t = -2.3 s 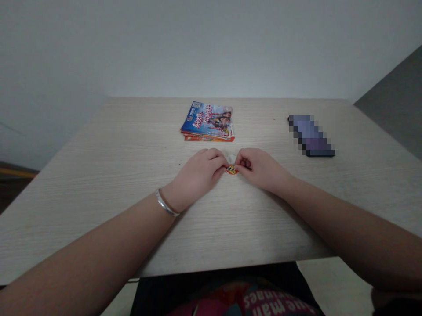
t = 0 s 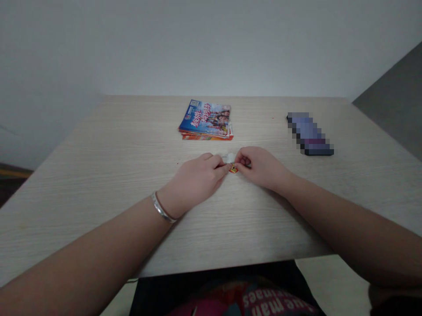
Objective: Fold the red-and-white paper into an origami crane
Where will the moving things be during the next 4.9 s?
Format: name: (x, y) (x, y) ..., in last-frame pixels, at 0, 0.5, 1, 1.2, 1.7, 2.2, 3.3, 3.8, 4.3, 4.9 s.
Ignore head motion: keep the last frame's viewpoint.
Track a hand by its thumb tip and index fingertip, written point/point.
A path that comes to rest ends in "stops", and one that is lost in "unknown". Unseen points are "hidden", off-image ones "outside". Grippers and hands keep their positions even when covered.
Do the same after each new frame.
left hand: (225, 175)/(228, 169) (225, 177)/(230, 170) (225, 177)/(229, 170) (225, 177)/(229, 169) (223, 176)/(228, 170) (222, 177)/(225, 173) (224, 167)/(221, 163) (224, 170)/(227, 168) (228, 177)/(229, 168) (229, 176)/(226, 176)
right hand: (238, 166)/(237, 167) (241, 166)/(240, 168) (243, 167)/(239, 169) (248, 168)/(240, 171) (252, 166)/(243, 168) (254, 168)/(246, 170) (248, 168)/(234, 172) (241, 169)/(234, 168) (235, 175)/(234, 174) (232, 171)/(232, 172)

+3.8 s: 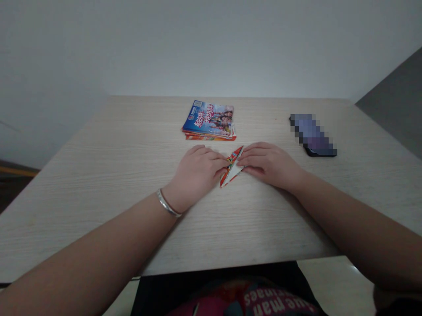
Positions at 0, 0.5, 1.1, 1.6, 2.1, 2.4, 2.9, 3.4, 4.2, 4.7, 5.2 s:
left hand: (226, 170)/(228, 168) (230, 177)/(231, 168) (231, 176)/(227, 176) (225, 172)/(224, 174) (225, 171)/(225, 171) (226, 170)/(225, 171) (223, 167)/(224, 170) (218, 172)/(223, 169) (222, 178)/(226, 172) (228, 182)/(230, 171) (230, 186)/(232, 161)
right hand: (243, 169)/(236, 168) (237, 175)/(235, 174) (234, 171)/(234, 172) (235, 167)/(238, 171) (234, 168)/(238, 170) (235, 167)/(240, 170) (234, 167)/(239, 170) (235, 166)/(240, 169) (236, 165)/(239, 165) (244, 165)/(242, 165) (250, 164)/(239, 164)

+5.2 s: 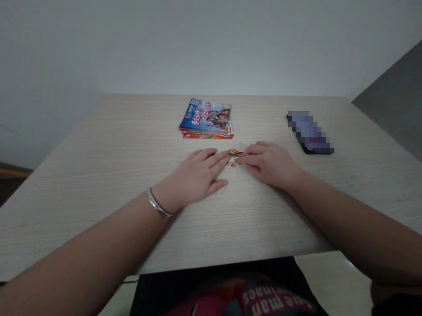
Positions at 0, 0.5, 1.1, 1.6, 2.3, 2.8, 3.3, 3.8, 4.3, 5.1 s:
left hand: (227, 184)/(229, 159) (222, 175)/(227, 164) (220, 165)/(214, 166) (226, 175)/(226, 165) (218, 162)/(215, 160) (222, 167)/(220, 159) (219, 161)/(217, 163) (227, 170)/(228, 164) (225, 173)/(223, 171) (225, 173)/(221, 172)
right hand: (246, 162)/(235, 163) (244, 165)/(236, 165) (245, 164)/(237, 165) (249, 166)/(243, 166) (244, 159)/(245, 153) (238, 167)/(237, 154) (242, 167)/(237, 163) (237, 163)/(237, 167) (233, 171)/(233, 171) (230, 169)/(231, 172)

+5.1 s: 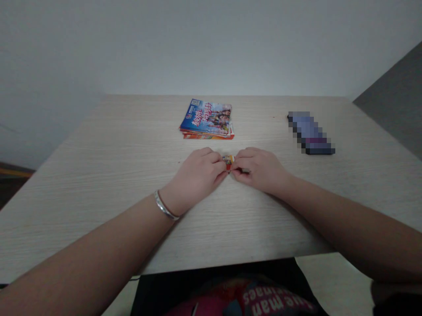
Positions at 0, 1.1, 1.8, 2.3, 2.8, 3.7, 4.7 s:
left hand: (227, 173)/(223, 173) (222, 168)/(220, 171) (220, 170)/(227, 173) (218, 172)/(222, 174) unknown
right hand: (232, 169)/(233, 172) (233, 168)/(234, 170) (236, 168)/(238, 172) (235, 169)/(238, 173) (235, 169)/(233, 171) (244, 169)/(239, 171) (241, 174)/(233, 172)

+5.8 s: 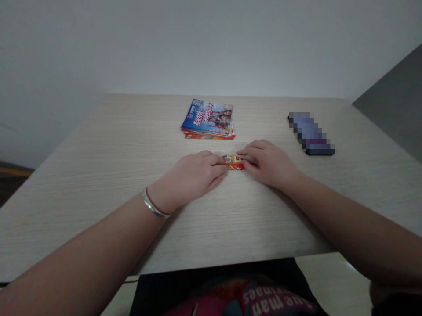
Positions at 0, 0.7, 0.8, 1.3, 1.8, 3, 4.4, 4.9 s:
left hand: (225, 175)/(226, 172) (222, 171)/(220, 166) (225, 172)/(222, 165) (225, 175)/(222, 168) (221, 171)/(220, 171) (222, 165)/(219, 171) (219, 169)/(218, 173) (218, 175)/(217, 175)
right hand: (243, 161)/(238, 159) (233, 171)/(229, 167) (232, 173)/(229, 169) (232, 171)/(232, 168) (231, 168)/(234, 170) (231, 165)/(235, 170) (231, 168)/(229, 169) (234, 168)/(233, 170)

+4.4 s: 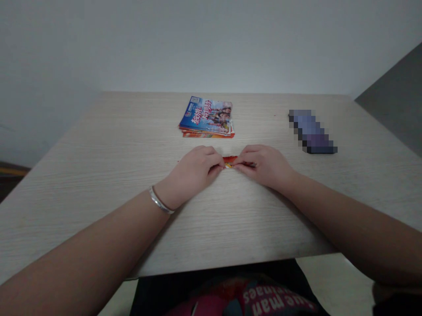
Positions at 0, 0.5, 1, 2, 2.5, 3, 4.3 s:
red-and-white folded paper: (229, 162) (231, 161) (232, 161) (235, 161) (240, 160) (233, 164) (237, 165)
right hand: (235, 166)/(233, 167) (238, 166)/(237, 168) (239, 165)/(239, 167) (250, 165)/(241, 168) (257, 156)/(246, 159) (244, 167)/(239, 163) (243, 168)/(242, 166)

